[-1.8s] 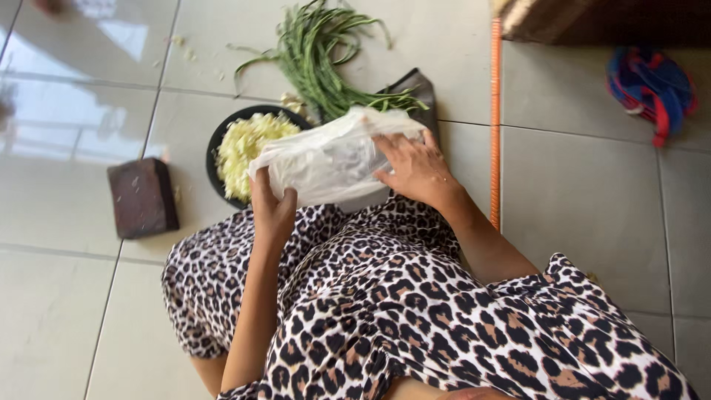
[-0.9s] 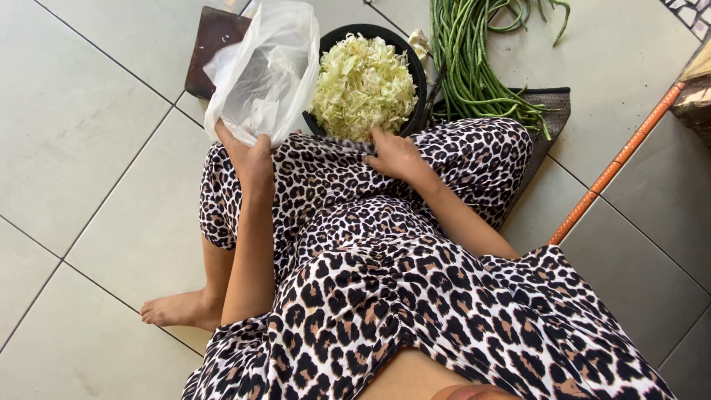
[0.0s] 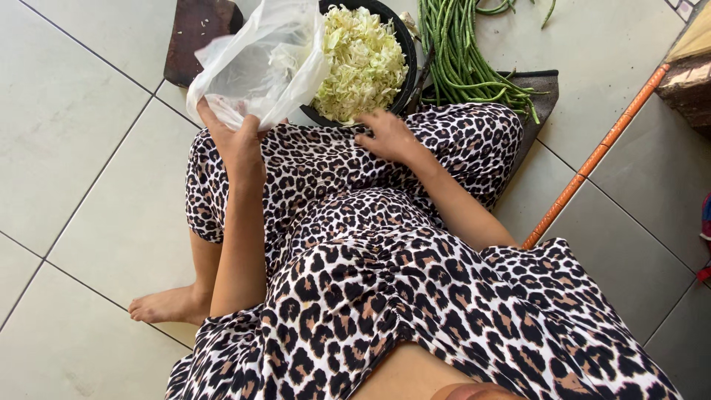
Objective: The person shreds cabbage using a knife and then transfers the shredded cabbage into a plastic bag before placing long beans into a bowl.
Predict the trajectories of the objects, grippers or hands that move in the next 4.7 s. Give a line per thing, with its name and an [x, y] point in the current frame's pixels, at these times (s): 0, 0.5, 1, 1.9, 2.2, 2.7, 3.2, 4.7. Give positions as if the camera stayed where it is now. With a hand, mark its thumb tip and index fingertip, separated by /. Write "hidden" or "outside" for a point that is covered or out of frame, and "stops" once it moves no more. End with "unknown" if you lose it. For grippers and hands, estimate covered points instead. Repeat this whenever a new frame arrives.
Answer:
white plastic bag: [261, 67] [236, 55] [289, 27] [307, 64] [302, 68] [301, 85] [304, 84] [300, 94]
shredded cabbage: [358, 63] [358, 63] [369, 57] [376, 56] [344, 38] [297, 93] [299, 96] [322, 66]
left hand: [257, 121]/[200, 83] [246, 102]/[179, 54] [274, 87]/[220, 37] [299, 127]/[262, 86] [299, 127]/[267, 85] [297, 130]/[265, 89] [294, 131]/[266, 87] [297, 136]/[268, 95]
right hand: [356, 141]/[355, 119] [311, 105]/[306, 74] [347, 100]/[346, 73] [381, 47]/[388, 31] [347, 39]/[355, 5] [327, 72]/[330, 41] [341, 128]/[358, 64] [309, 60]/[309, 37]

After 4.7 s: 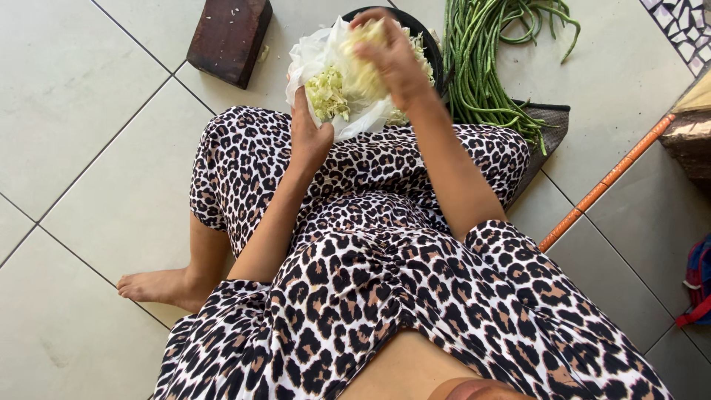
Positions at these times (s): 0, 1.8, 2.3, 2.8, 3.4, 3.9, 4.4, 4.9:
white plastic bag: [333, 83] [293, 68] [292, 71] [297, 68] [295, 74] [289, 77] stops
shredded cabbage: [361, 58] [288, 86] [375, 56] [384, 65] [374, 30] [285, 85] [285, 79] [279, 79]
left hand: [324, 123]/[303, 80] [279, 120]/[247, 76] [293, 123]/[262, 88] [297, 123]/[258, 86] [295, 121]/[255, 83] [290, 126]/[255, 84] [281, 108]/[238, 68] [277, 114]/[237, 73]
right hand: [353, 49]/[355, 27] [314, 2]/[317, 7] [340, 105]/[357, 50] [361, 87]/[365, 60] [364, 48]/[381, 5] [319, 72]/[309, 56] [319, 129]/[295, 124] [324, 133]/[322, 130]

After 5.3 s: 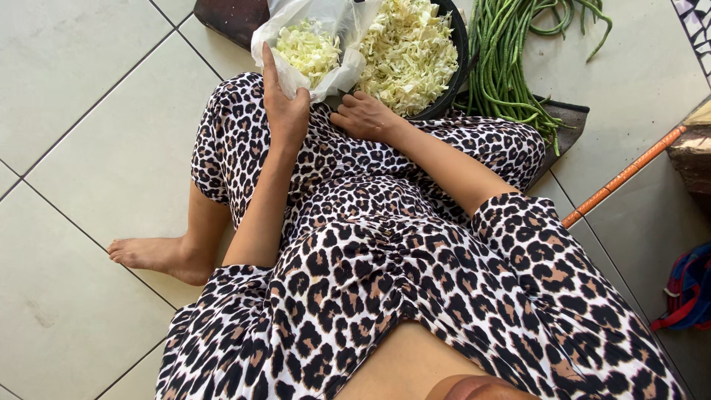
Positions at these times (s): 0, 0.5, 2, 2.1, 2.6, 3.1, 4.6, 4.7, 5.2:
white plastic bag: [311, 47] [311, 49] [320, 27] stops
shredded cabbage: [307, 50] [306, 53] [412, 38] [412, 38] [408, 48] [444, 20] [418, 38] stops
left hand: [300, 91]/[263, 41] [303, 93]/[265, 43] [387, 93]/[393, 70] [386, 90]/[397, 50] [391, 79]/[393, 39] [328, 53]/[317, 14] [386, 107]/[393, 82] [395, 104]/[398, 73] [401, 86]/[400, 26]
right hand: [345, 121]/[343, 120] [393, 76]/[389, 78] [412, 95]/[432, 48] [409, 102]/[425, 38] [414, 80]/[416, 40] [431, 37]/[450, 0] [415, 75]/[412, 71] [429, 64]/[429, 56] [411, 75]/[427, 9]

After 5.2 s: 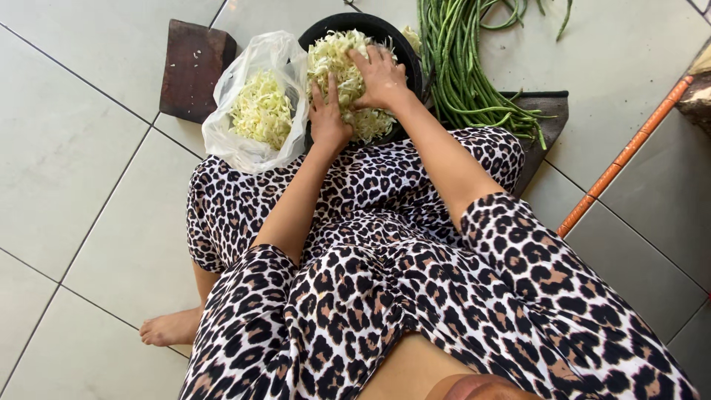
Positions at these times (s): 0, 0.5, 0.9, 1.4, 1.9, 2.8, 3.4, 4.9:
white plastic bag: [257, 104] [257, 104] [257, 104] [252, 101] [246, 111] [242, 100] stops
black bowl: [359, 79] [359, 79] [359, 79] [359, 79] [359, 79] [359, 79] [348, 89] [358, 79]
shredded cabbage: [347, 76] [341, 68] [342, 79] [322, 56] [240, 105] [239, 94] [239, 94] [317, 54]
left hand: [348, 125]/[329, 73] [339, 124]/[333, 78] [310, 112]/[314, 79] [216, 109]/[218, 84] [199, 111]/[202, 71] [322, 155]/[330, 145] [335, 171]/[335, 157] [234, 133]/[211, 106]
right hand: [353, 114]/[350, 50] [358, 102]/[348, 51] [359, 92]/[364, 53] [318, 76]/[339, 20] [242, 91]/[252, 66] [310, 125]/[298, 79] [313, 135]/[302, 78] [304, 64]/[329, 11]

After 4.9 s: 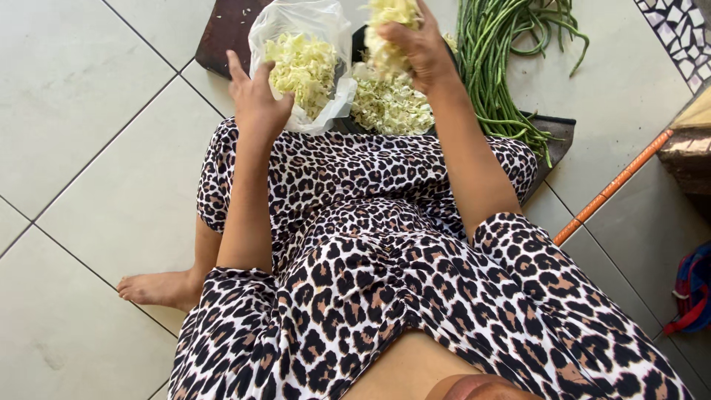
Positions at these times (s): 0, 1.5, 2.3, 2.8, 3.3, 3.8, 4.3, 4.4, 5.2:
shredded cabbage: [390, 31] [306, 74] [426, 40] [285, 66] [291, 74] [303, 68] [303, 68] [303, 68] [391, 64]
left hand: [289, 94]/[273, 62] [388, 146]/[397, 130] [337, 105]/[343, 94] [271, 118]/[245, 82] [277, 123]/[256, 76] [319, 95]/[315, 51] [368, 146]/[371, 131] [360, 142]/[368, 131] [361, 38]/[373, 23]
right hand: [383, 34]/outside [405, 109]/[408, 73] [412, 56]/[429, 26] [284, 79]/[297, 25] [402, 85]/[410, 68] [392, 98]/[398, 84] [373, 81]/[398, 41] [361, 98]/[385, 45] [398, 86]/[407, 49]

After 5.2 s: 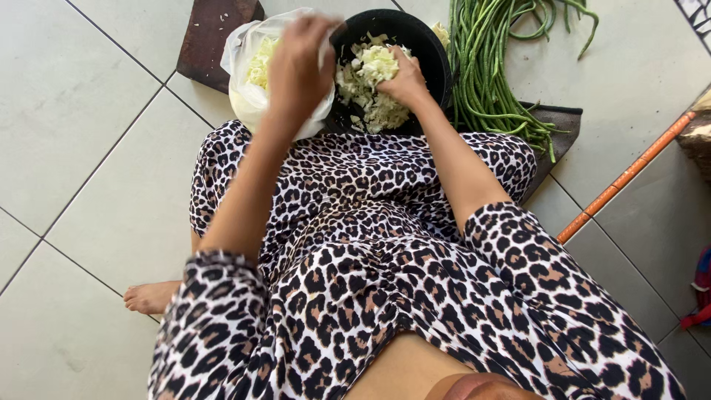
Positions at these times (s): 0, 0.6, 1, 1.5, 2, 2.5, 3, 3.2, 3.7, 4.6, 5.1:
white plastic bag: [267, 76] [279, 94] [262, 95] [288, 90] [278, 79] [267, 101] [313, 102] [324, 94] [330, 94] [327, 86] [320, 88]
black bowl: [388, 73] [388, 73] [388, 73] [388, 73] [388, 73] [388, 73] [388, 73] [388, 73] [388, 73] [388, 73] [415, 51]
shredded cabbage: [373, 69] [351, 67] [277, 82] [294, 72] [279, 66] [278, 93] [325, 102] [321, 97] [321, 98] [315, 88] [313, 89]
left hand: [329, 51]/[339, 35] [307, 33]/[303, 25] [270, 25]/[255, 28] [254, 9]/[240, 23] [205, 20]/[202, 30] [208, 75]/[212, 70] [301, 88]/[296, 76] [356, 136]/[348, 131] [348, 139]/[355, 130] [346, 130]/[356, 120] [351, 131]/[360, 120]
right hand: [381, 91]/[389, 53] [347, 73]/[340, 48] [265, 59]/[277, 61] [304, 117]/[286, 54] [343, 83]/[338, 84] [338, 96]/[328, 100] [375, 140]/[366, 139] [395, 129]/[384, 120] [418, 103]/[419, 107] [396, 112]/[402, 102] [419, 98]/[416, 98]

